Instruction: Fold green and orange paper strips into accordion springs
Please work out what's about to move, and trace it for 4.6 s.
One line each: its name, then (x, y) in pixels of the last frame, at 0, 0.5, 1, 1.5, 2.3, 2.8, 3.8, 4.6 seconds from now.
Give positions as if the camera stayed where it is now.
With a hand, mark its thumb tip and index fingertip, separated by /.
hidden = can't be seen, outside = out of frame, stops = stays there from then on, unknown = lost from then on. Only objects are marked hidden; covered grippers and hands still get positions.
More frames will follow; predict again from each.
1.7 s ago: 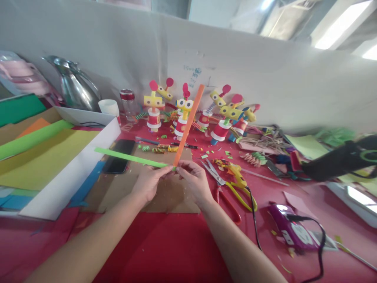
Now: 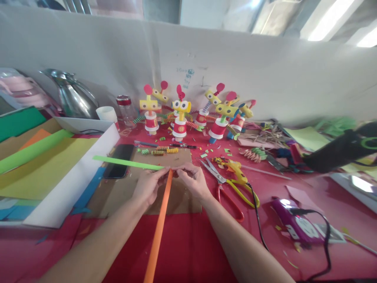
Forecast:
green paper strip: (131, 164) (132, 162) (124, 169) (133, 170) (138, 163) (137, 163) (134, 162) (136, 160)
orange paper strip: (160, 223) (163, 224) (166, 220) (179, 222) (188, 221) (164, 222) (160, 223) (157, 220)
left hand: (171, 167)/(171, 168) (173, 169)/(171, 169) (170, 166)/(169, 165) (171, 167)/(170, 166) (174, 173)/(173, 167) (174, 170)/(173, 170) (177, 174)/(177, 171) (175, 170)/(174, 171)
right hand: (177, 171)/(172, 172) (173, 172)/(172, 170) (174, 169)/(173, 173) (174, 170)/(174, 176) (179, 165)/(177, 166) (176, 167)/(171, 168) stops

